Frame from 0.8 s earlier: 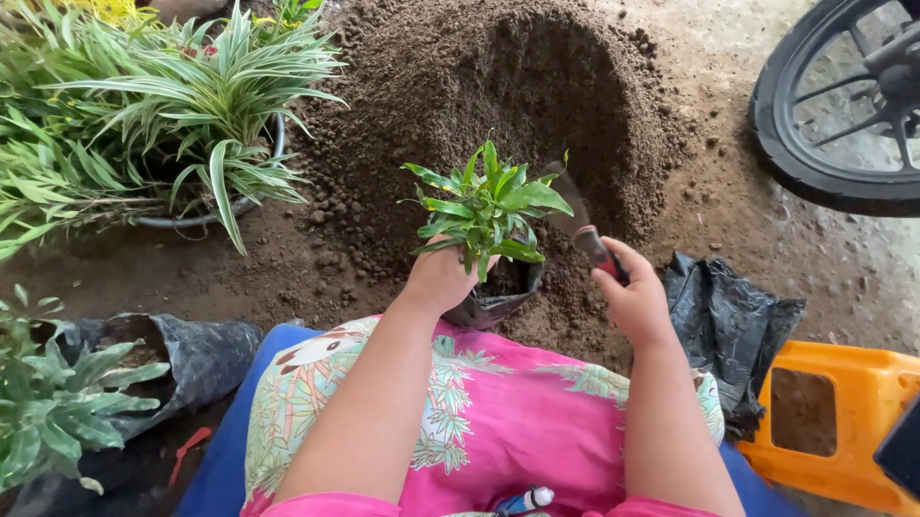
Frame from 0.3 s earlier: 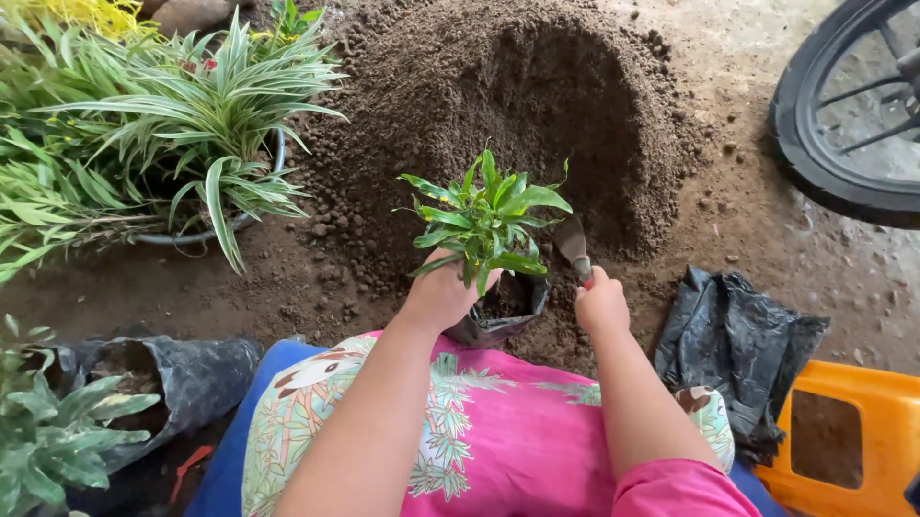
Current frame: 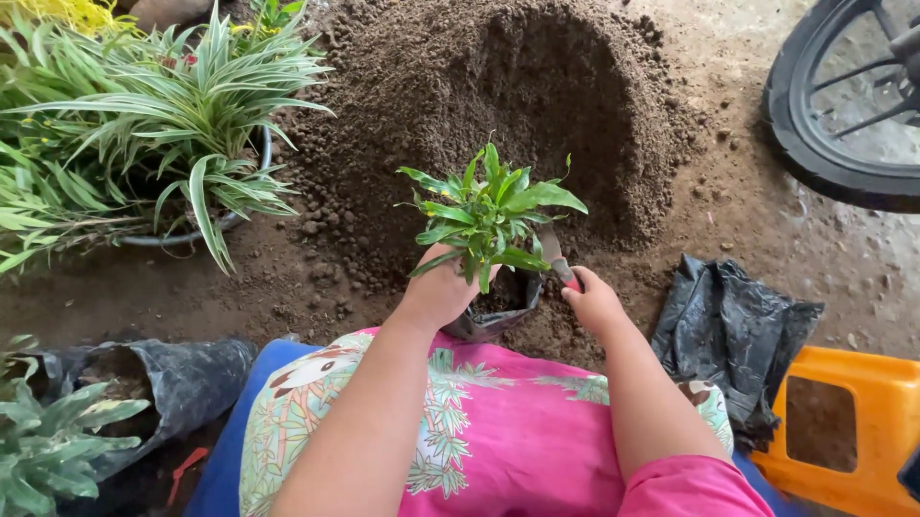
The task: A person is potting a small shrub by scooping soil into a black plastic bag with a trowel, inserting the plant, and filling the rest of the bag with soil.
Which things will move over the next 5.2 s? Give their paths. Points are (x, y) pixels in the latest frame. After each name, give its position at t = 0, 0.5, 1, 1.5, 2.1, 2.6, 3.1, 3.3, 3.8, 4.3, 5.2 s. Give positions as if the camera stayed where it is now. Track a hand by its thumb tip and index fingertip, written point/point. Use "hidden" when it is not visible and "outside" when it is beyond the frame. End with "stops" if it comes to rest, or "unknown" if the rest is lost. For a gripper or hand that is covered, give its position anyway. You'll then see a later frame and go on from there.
metal trowel with red and black handle: (558, 261) (574, 249) (578, 290) (563, 298) (592, 235) (552, 254) (547, 270) (546, 267) (578, 253) (552, 293) (556, 275)
left hand: (491, 266)/(480, 271) (484, 265)/(473, 272) (485, 264)/(476, 274) (485, 264)/(475, 276) (483, 265)/(472, 279) (485, 260)/(475, 278) (484, 260)/(473, 279) (482, 260)/(472, 281) (477, 263)/(467, 287) (478, 266)/(470, 284) (476, 257)/(470, 275)
right hand: (563, 292)/(568, 272) (581, 287)/(585, 266) (602, 339)/(606, 303) (596, 346)/(597, 308) (599, 270)/(612, 252) (556, 281)/(564, 262) (551, 287)/(552, 274) (554, 286)/(556, 273) (594, 295)/(595, 261) (578, 327)/(571, 289) (575, 306)/(574, 270)

